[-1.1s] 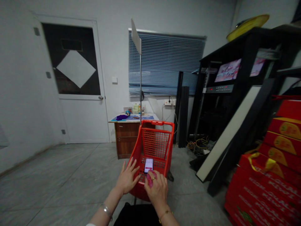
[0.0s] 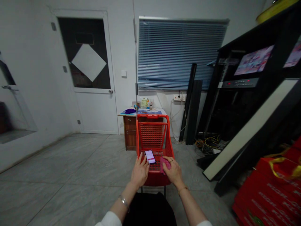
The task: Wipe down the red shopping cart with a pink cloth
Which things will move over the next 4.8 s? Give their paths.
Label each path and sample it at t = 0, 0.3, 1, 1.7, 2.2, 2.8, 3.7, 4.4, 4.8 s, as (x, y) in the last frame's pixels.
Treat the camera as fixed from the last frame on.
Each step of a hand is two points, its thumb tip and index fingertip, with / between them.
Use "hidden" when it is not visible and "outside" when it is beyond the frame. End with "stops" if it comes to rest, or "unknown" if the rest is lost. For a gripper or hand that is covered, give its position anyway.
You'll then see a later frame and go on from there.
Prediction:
pink cloth: (164, 164) (158, 165) (157, 166) (156, 164) (156, 165) (161, 164) (151, 166) (150, 166) (162, 165)
left hand: (148, 165)/(150, 162) (148, 164)/(150, 161) (147, 164)/(150, 160) (145, 163)/(148, 160) (145, 163)/(148, 161) (146, 163)/(148, 160) (146, 163)/(149, 158) (145, 162)/(147, 157) (145, 162)/(147, 155)
right hand: (163, 163)/(162, 158) (155, 166)/(156, 159) (152, 170)/(154, 160) (153, 166)/(155, 158) (155, 164)/(156, 160) (161, 165)/(159, 159) (151, 168)/(150, 160) (151, 168)/(150, 161) (164, 166)/(160, 161)

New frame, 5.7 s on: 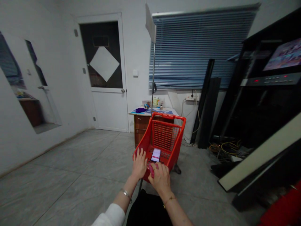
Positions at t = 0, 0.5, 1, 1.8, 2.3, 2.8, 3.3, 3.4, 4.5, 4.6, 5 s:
red shopping cart: (160, 146) (159, 147) (162, 150) (184, 162) (190, 167) (185, 164) (185, 162) (184, 161) (178, 159) stops
pink cloth: (151, 169) (165, 161) (149, 166) (160, 161) (178, 164) (191, 161) (172, 162) (174, 161) (198, 152) (196, 151) (175, 156)
left hand: (144, 159)/(146, 152) (144, 165)/(151, 158) (132, 157)/(136, 148) (154, 162)/(154, 155) (155, 162)/(154, 156) (151, 161)/(151, 155) (162, 160)/(162, 154) (161, 161)/(162, 155) (155, 157)/(156, 151) stops
right hand: (152, 173)/(150, 164) (168, 161)/(163, 159) (150, 169)/(148, 165) (158, 160)/(157, 158) (177, 163)/(176, 160) (190, 162)/(188, 158) (170, 163)/(169, 159) (173, 164)/(171, 160) (198, 151)/(197, 148) (196, 151)/(195, 148) (175, 156)/(174, 154)

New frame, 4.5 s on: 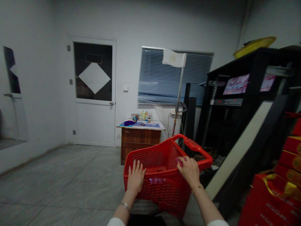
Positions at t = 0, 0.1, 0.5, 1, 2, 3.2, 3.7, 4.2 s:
pink cloth: (181, 162) (179, 161) (161, 168) (168, 165) (176, 163) (159, 169) (169, 165) (182, 160)
right hand: (180, 161)/(179, 158) (178, 161)/(178, 158) (161, 168)/(160, 166) (168, 164)/(168, 162) (176, 163)/(177, 158) (160, 170)/(159, 165) (169, 166)/(170, 161) (182, 162)/(182, 157)

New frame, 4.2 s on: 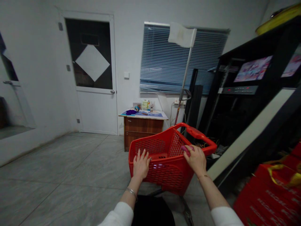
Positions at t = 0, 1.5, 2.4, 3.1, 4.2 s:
pink cloth: (186, 149) (164, 155) (170, 153) (157, 157) (177, 151)
right hand: (185, 151)/(185, 147) (165, 157)/(165, 152) (171, 154)/(171, 150) (157, 158)/(157, 153) (177, 151)/(177, 147)

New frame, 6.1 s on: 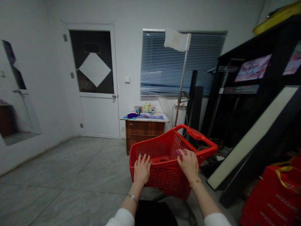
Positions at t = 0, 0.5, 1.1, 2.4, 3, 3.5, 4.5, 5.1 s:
pink cloth: (180, 154) (167, 158) (187, 150) (158, 160) (183, 152) (165, 159) (169, 157) (166, 158)
right hand: (179, 155)/(179, 150) (166, 158)/(168, 153) (187, 151)/(188, 147) (158, 162)/(159, 156) (182, 153)/(184, 149) (165, 161)/(165, 156) (170, 159)/(169, 154) (165, 159)/(167, 155)

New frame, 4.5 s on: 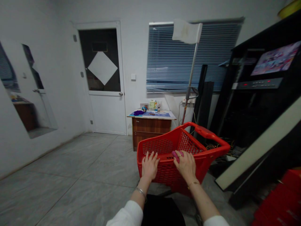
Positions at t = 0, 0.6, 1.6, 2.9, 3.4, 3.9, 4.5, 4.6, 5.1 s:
pink cloth: (176, 154) (173, 155) (170, 155) (174, 154) (184, 152) (174, 155) (178, 153) (173, 155) (175, 154)
right hand: (177, 156)/(176, 151) (172, 156)/(174, 152) (170, 157)/(171, 152) (175, 156)/(174, 150) (182, 152)/(185, 149) (175, 155)/(175, 151) (178, 154)/(179, 150) (173, 155)/(174, 151) (177, 154)/(177, 151)

